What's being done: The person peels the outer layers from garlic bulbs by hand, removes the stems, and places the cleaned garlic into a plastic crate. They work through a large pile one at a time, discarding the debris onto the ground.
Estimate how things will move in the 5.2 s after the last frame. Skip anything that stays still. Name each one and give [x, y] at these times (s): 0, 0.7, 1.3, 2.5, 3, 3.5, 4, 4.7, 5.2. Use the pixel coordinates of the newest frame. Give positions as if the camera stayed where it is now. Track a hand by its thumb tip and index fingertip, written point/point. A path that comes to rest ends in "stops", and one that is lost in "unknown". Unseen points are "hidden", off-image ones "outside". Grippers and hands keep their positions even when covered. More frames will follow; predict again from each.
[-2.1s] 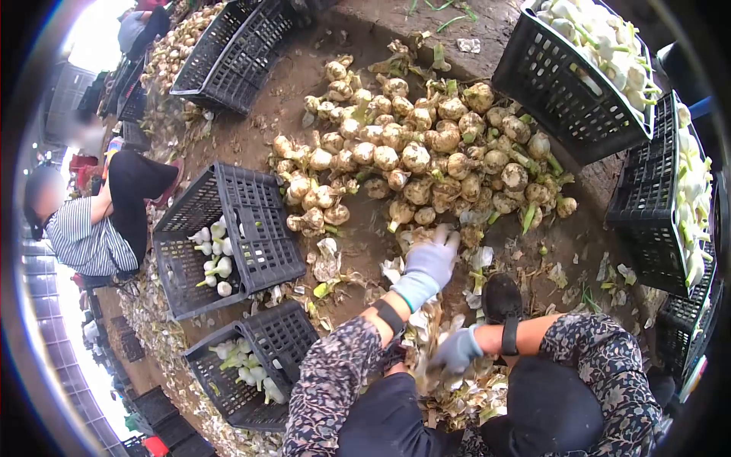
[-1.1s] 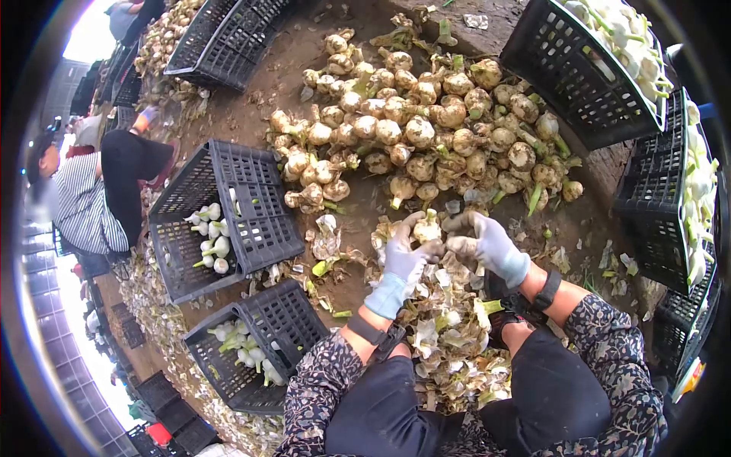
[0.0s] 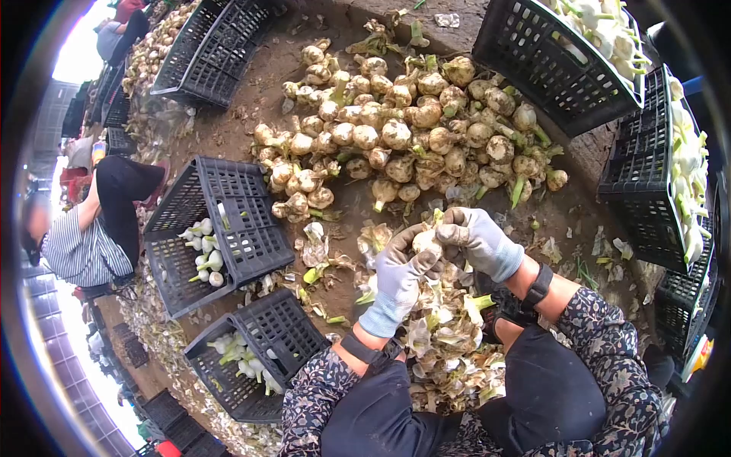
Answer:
small garlic bulb: [426, 242] [416, 237] [422, 245] [420, 249] [433, 256] [430, 259] [427, 263] [428, 252] [424, 248]
left hand: [431, 253]/[426, 227] [386, 224]/[429, 235] [400, 234]/[425, 224] [397, 245]/[424, 234] [416, 246]/[435, 233] [413, 254]/[435, 243] [414, 260]/[433, 244] [419, 251]/[424, 237] [411, 251]/[419, 227]
right hand: [439, 230]/[440, 235] [439, 232]/[433, 232] [447, 219]/[443, 222] [439, 249]/[431, 232] [440, 217]/[441, 215] [443, 242]/[439, 241] [443, 251]/[438, 246] [446, 242]/[441, 233] [441, 232]/[430, 225]

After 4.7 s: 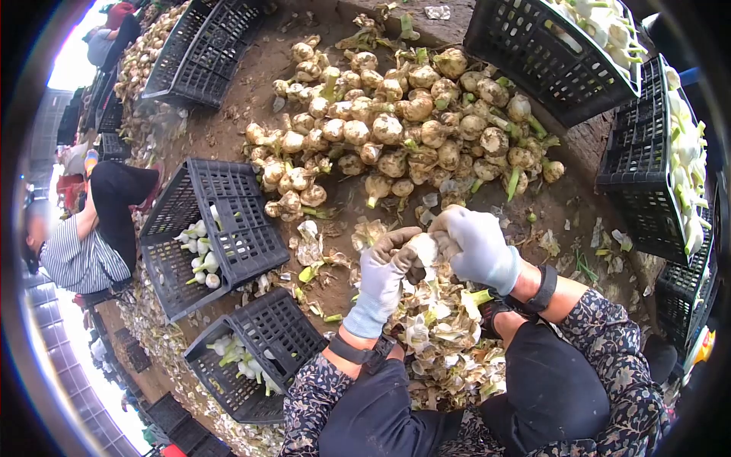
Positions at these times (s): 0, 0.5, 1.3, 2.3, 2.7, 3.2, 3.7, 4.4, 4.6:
small garlic bulb: [421, 248] [417, 244] [409, 241] [389, 247] [388, 235] [411, 236] [406, 230] stops
left hand: [412, 248]/[417, 232] [404, 248]/[411, 223] [399, 233]/[413, 226] [371, 233]/[391, 229] [365, 227]/[381, 216] [405, 238]/[404, 216] [385, 238]/[400, 210] [383, 239]/[393, 212] [377, 239]/[393, 211]
right hand: [439, 237]/[435, 228] [434, 227]/[423, 221] [424, 240]/[428, 233] [418, 280]/[410, 277] [422, 268]/[420, 254] [424, 220]/[424, 225] [429, 217]/[427, 219] [416, 230]/[418, 222] [422, 226]/[416, 220]

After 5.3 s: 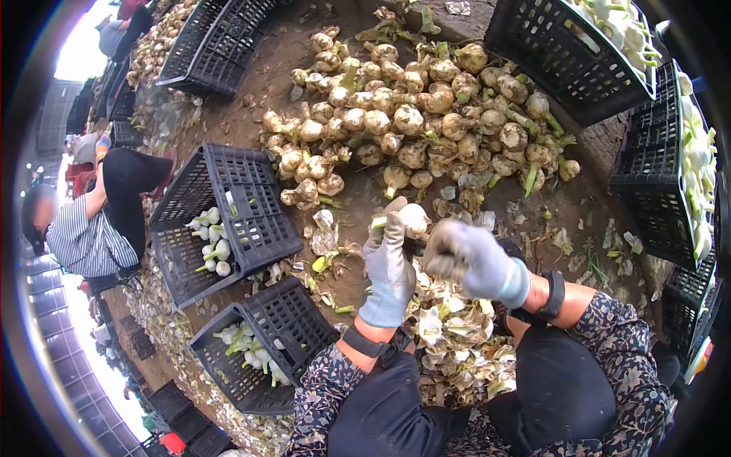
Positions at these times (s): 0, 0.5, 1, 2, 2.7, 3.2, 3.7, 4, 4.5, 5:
small garlic bulb: [411, 219] [419, 232] [421, 235] [413, 252] [425, 250] [421, 246] [412, 286] [255, 363] hidden hidden
left hand: [391, 215]/[400, 203] [403, 216]/[416, 214] [408, 220]/[419, 214] [421, 232]/[425, 217] [438, 230]/[440, 219] [433, 226]/[436, 220] [434, 268]/[435, 241] [271, 355]/[257, 338] [274, 152]/[262, 154] [312, 164]/[306, 171]
right hand: [429, 267]/[434, 258] [426, 234]/[437, 230] [442, 224]/[441, 233] [452, 214]/[433, 196] [450, 212]/[419, 211] [468, 201]/[426, 206] [465, 213]/[453, 197] [446, 241]/[443, 220] [451, 250]/[448, 236] [465, 228]/[462, 225]

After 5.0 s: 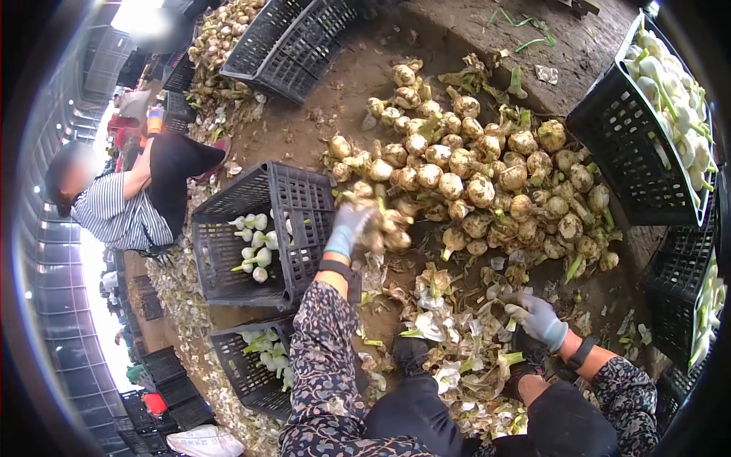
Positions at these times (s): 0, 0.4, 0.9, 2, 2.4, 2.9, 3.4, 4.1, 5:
bunch of unpeeled garlic bulbs: [380, 223] [424, 276] [428, 282] hidden hidden hidden hidden hidden hidden
large garlic bulb with thick green stem: hidden hidden hidden [489, 319] [497, 321] [484, 312] [468, 322] [476, 327] [469, 336]
left hand: [375, 205]/[366, 207] [423, 271]/[404, 251] [440, 293]/[426, 263] [492, 335]/[495, 302] [512, 342]/[492, 286] [498, 338]/[472, 288] [469, 327]/[469, 298] [474, 311]/[478, 295] [460, 315]/[465, 305]
right hand: [507, 309]/[504, 302] [493, 323]/[491, 314] [511, 319]/[506, 313] [503, 310]/[494, 295] [522, 306]/[511, 313] [498, 316]/[490, 312] [519, 291]/[509, 291] [490, 335]/[494, 323] [487, 327]/[481, 323]

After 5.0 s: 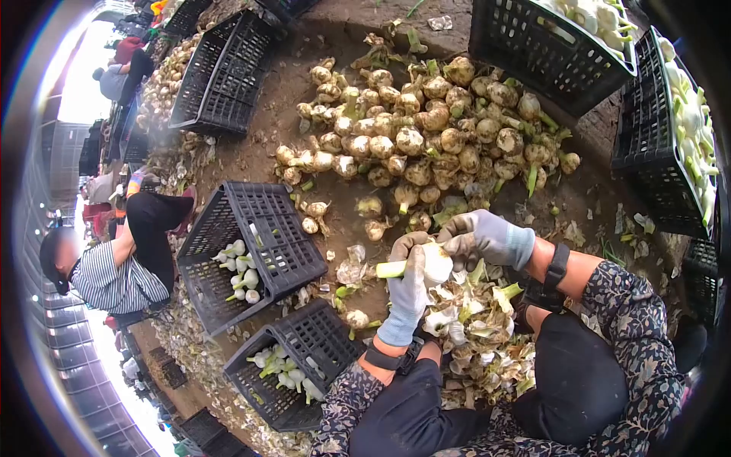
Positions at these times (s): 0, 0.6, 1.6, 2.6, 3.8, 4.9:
large garlic bulb with thick green stem: [434, 265] [440, 260] [421, 258] hidden hidden hidden
garlic bulb with pale green stem: hidden hidden hidden [426, 248] [434, 259] [434, 283]
left hand: [416, 247]/[421, 238] [430, 255]/[418, 220] [405, 264]/[414, 233] [230, 324]/[207, 318] [447, 266]/[424, 240] [428, 285]/[441, 267]
right hand: [443, 246]/[442, 250] [460, 222]/[461, 220] [473, 208]/[474, 194] [472, 264]/[466, 255] [443, 236]/[442, 243] [498, 242]/[490, 231]

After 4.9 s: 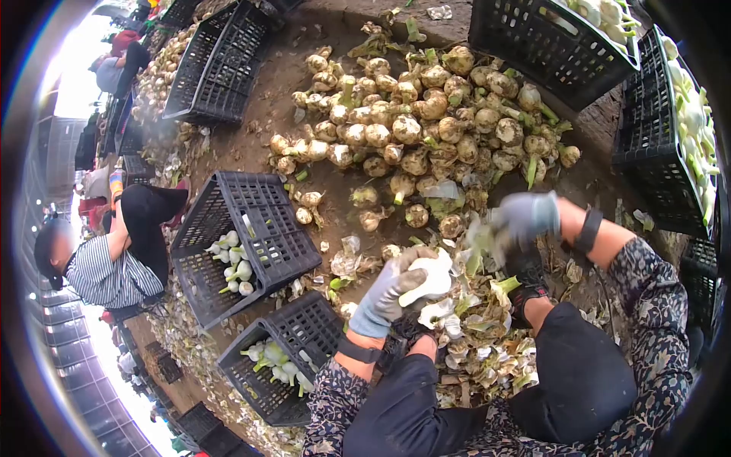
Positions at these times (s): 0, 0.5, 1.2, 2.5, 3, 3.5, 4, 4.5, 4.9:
garlic bulb with pale green stem: [431, 275] [418, 234] [415, 236] [365, 259] hidden hidden hidden hidden hidden
yellowish garlic bulb with short stem: [364, 197] [364, 197] [364, 197] [364, 197] [364, 197] [374, 196] [444, 235] [442, 231] [433, 230]
left hand: [425, 277]/[437, 259] [399, 235]/[418, 222] [398, 232]/[409, 221] [346, 250]/[366, 238] [241, 314]/[227, 298] [387, 209]/[378, 187] [464, 246]/[446, 215] [429, 227]/[445, 216] [429, 233]/[419, 206]
right hand: [496, 234]/[488, 223] [434, 253]/[434, 244] [427, 253]/[430, 233] [442, 321]/[426, 318] [462, 299]/[450, 290] [468, 270]/[462, 257] [451, 216]/[448, 217] [459, 222]/[456, 222] [460, 217]/[446, 212]

